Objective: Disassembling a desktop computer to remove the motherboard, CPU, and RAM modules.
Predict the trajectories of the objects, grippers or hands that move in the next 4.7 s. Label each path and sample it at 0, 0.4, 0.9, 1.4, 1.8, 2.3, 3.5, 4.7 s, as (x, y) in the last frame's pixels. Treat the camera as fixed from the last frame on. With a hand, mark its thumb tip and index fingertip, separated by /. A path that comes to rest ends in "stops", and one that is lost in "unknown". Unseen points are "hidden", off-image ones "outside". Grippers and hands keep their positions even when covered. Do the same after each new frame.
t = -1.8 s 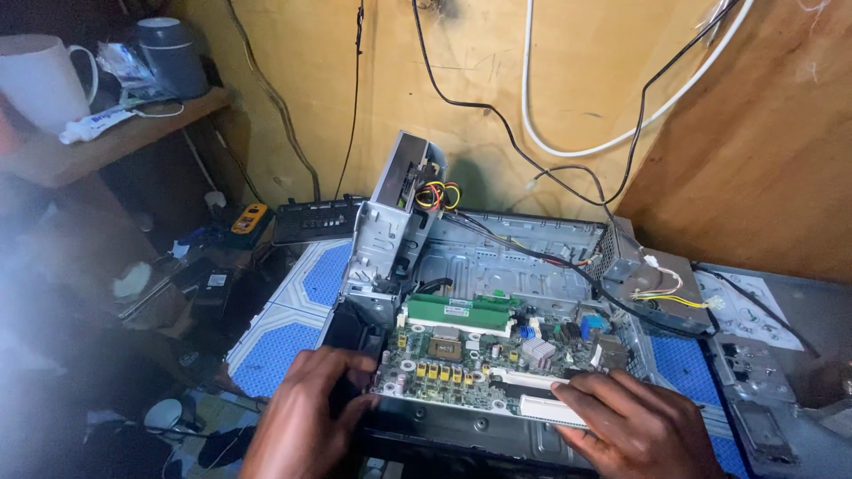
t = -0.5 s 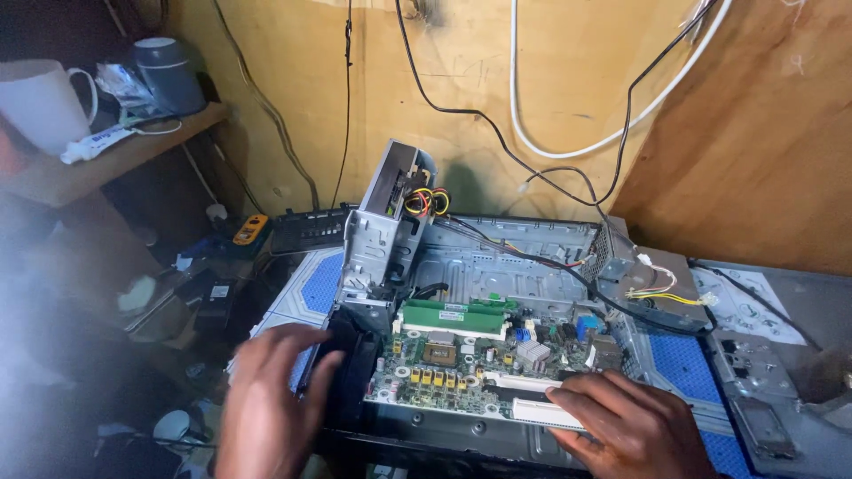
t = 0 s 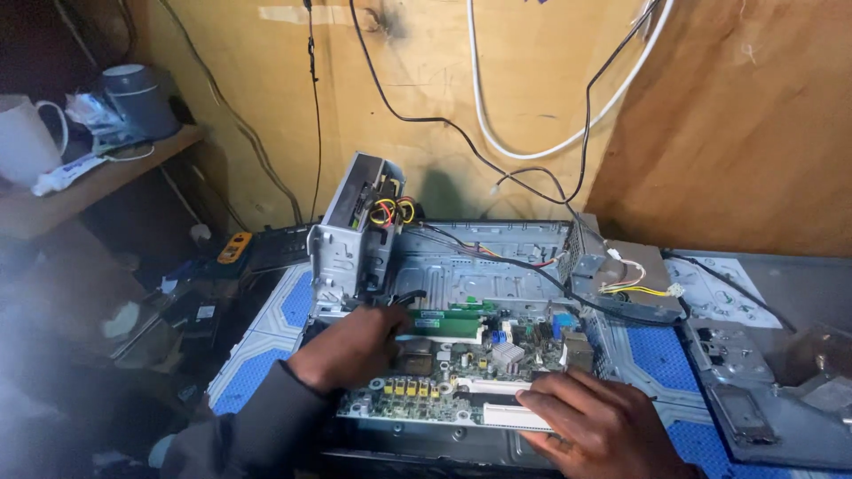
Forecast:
square CPU chip: (415, 345) (415, 345) hidden hidden hidden (422, 347) (422, 348) (459, 373)
left hand: (396, 351)/(408, 332) (403, 352)/(418, 329) (410, 353)/(414, 334) (416, 349)/(413, 344) (414, 353)/(410, 349) (419, 358)/(412, 341) (420, 361)/(420, 330) (455, 402)/(427, 364)

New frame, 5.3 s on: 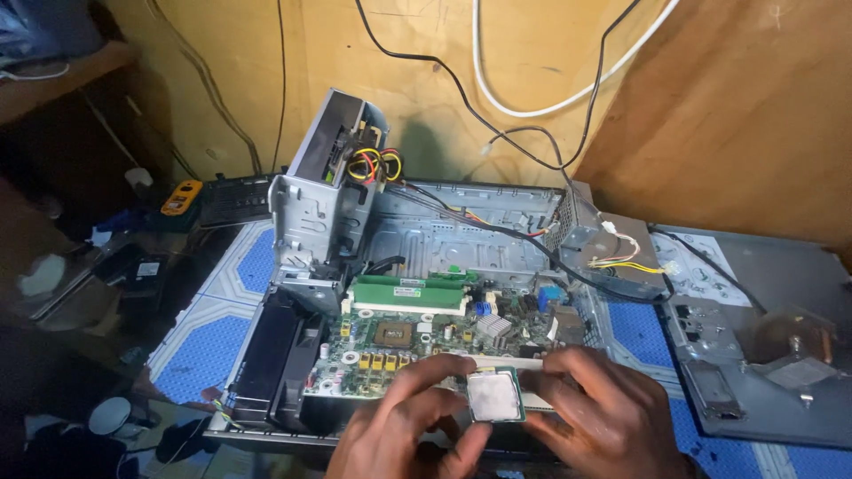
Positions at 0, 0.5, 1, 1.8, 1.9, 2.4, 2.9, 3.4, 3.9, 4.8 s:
square CPU chip: (494, 397) (494, 394) (492, 402) (599, 349) (609, 350) (619, 362) (539, 383) (528, 378) (553, 372) (623, 379)
small clear-handled screwdriver: hidden hidden (576, 408) (685, 412) (687, 418) (684, 433) (610, 438) (605, 444) (619, 451) (702, 453)
left hand: (477, 428)/(453, 401) (481, 424)/(444, 396) (482, 430)/(445, 394) (471, 421)/(446, 362) (469, 420)/(445, 362) (463, 415)/(443, 359) (455, 428)/(477, 378) (489, 450)/(475, 379) (485, 446)/(479, 386) (470, 447)/(482, 421)
right hand: (523, 419)/(532, 384) (515, 425)/(531, 364) (522, 447)/(503, 356) (668, 346)/(600, 358) (675, 347)/(605, 364) (670, 356)/(610, 382) (587, 374)/(531, 410) (595, 374)/(526, 412) (612, 377)/(534, 405) (709, 391)/(618, 378)

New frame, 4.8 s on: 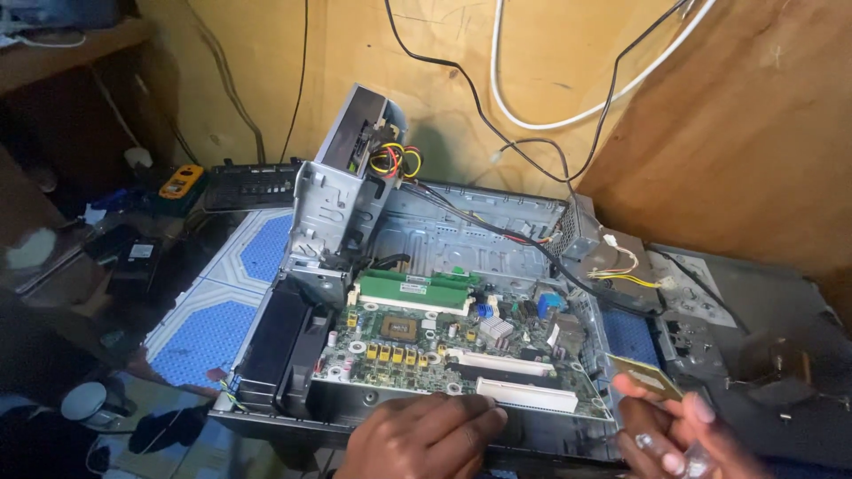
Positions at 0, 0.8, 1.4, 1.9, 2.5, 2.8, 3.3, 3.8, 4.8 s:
square CPU chip: (644, 378) (664, 394) (655, 392) (648, 391) (637, 395) stops
small clear-handled screwdriver: (695, 462) hidden hidden (683, 425) (715, 435) hidden hidden hidden hidden
left hand: (474, 443)/(489, 417) (473, 437)/(491, 421) (470, 431)/(496, 408) (468, 433)/(494, 410) (473, 431)/(492, 410) (474, 434)/(497, 411) (469, 438)/(484, 419) (463, 429)/(482, 416) (461, 422)/(481, 404)
right hand: (705, 403)/(617, 386) (672, 408)/(681, 405) (641, 414)/(669, 401) (643, 417)/(674, 408) (661, 409)/(678, 388) (550, 431)/(570, 370) (518, 407)/(512, 370) (522, 390)/(528, 364) (540, 397)/(547, 366)

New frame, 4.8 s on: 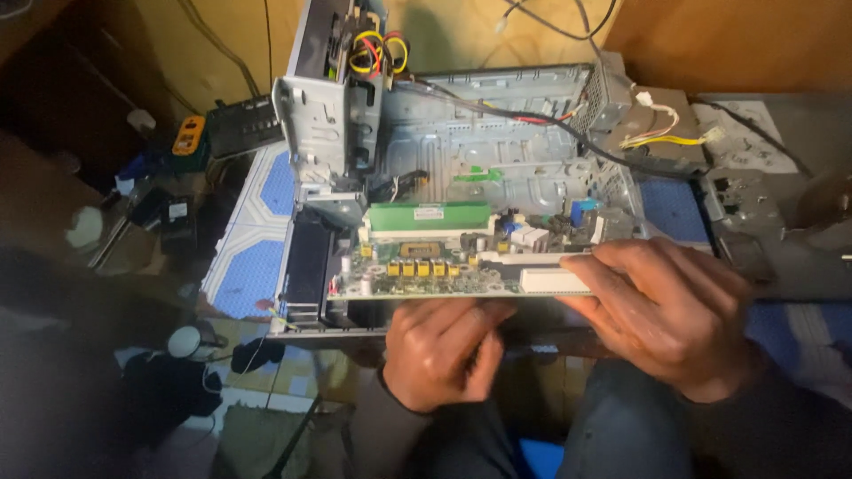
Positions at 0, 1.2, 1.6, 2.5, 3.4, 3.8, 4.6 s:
green motherboard: (486, 250) (518, 238) (502, 236) (493, 237) (512, 193) (516, 179) (543, 162)
small clear-handled screwdriver: hidden hidden hidden hidden (780, 256) (787, 250) (811, 241)
left hand: (490, 327)/(508, 307) (402, 269)/(318, 215) (401, 272)/(346, 225) (350, 275)/(325, 233) (341, 253)/(351, 218) (333, 247)/(355, 223) (360, 256)/(363, 206)
right hand: (573, 292)/(577, 258) (662, 232)/(664, 188) (673, 211)/(661, 165) (753, 220)/(745, 174) (691, 220)/(707, 208) (701, 216)/(713, 209) (724, 204)/(733, 195)

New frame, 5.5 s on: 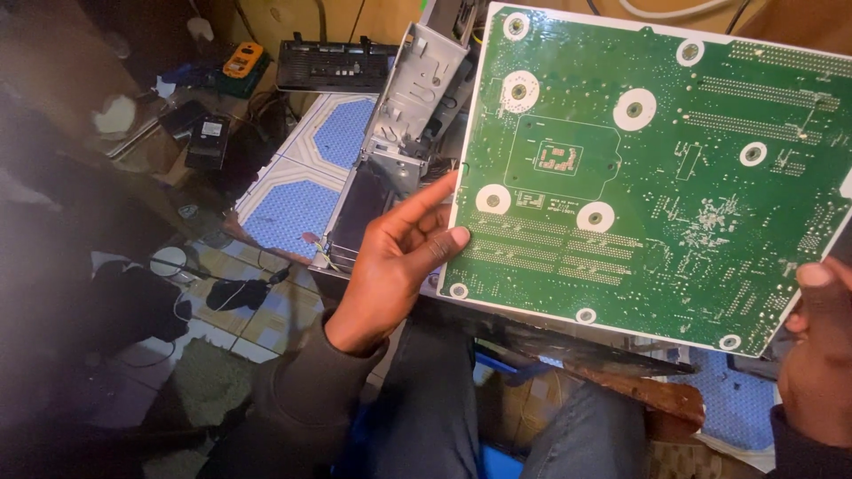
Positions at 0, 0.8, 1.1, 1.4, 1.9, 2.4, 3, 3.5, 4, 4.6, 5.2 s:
green motherboard: (655, 186) (657, 187) (660, 190) (658, 192) (654, 188) (657, 192) (656, 199) (652, 195) (647, 200) (643, 200) (642, 204)
right hand: (812, 267)/(777, 298) (811, 260)/(784, 300) (820, 268)/(780, 298) (822, 264)/(773, 298) (825, 270)/(779, 286) (809, 276)/(790, 271) (798, 284)/(798, 280) (810, 286)/(803, 281) (822, 305)/(819, 297) (816, 300)/(818, 287) (818, 302)/(818, 287)

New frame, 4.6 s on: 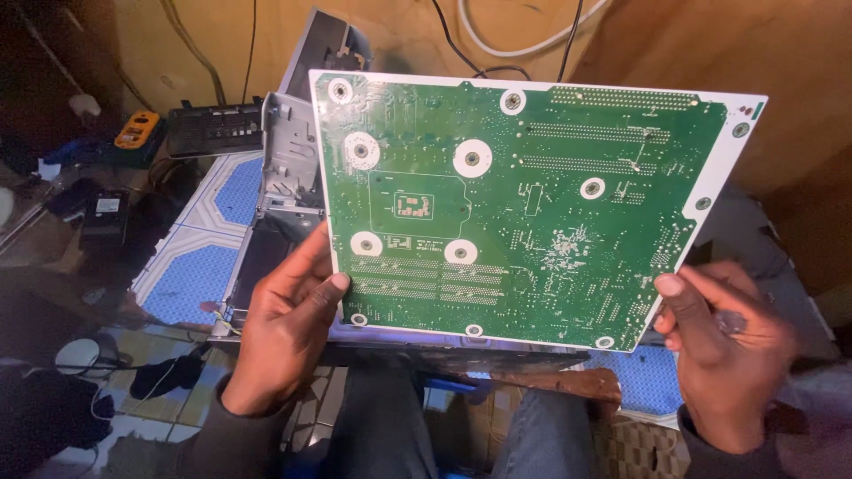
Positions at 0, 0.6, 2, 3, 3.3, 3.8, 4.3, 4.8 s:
green motherboard: (513, 217) (513, 221) (518, 241) (504, 319) (503, 310) (501, 304) (516, 312) (538, 317)
small clear-handled screwdriver: (728, 322) (729, 323) (725, 326) (722, 347) (716, 343) (714, 339) hidden hidden
left hand: (345, 282)/(344, 216) (347, 282)/(347, 220) (357, 281)/(361, 250) (324, 278)/(332, 217) (330, 274)/(318, 214) (324, 273)/(347, 222) (364, 292)/(374, 239) (385, 309)/(383, 250)
right hand: (664, 280)/(665, 268) (665, 282)/(665, 269) (671, 283)/(667, 275) (687, 317)/(692, 288) (669, 309)/(675, 276) (661, 309)/(675, 273) (694, 342)/(714, 295) (751, 373)/(741, 322)

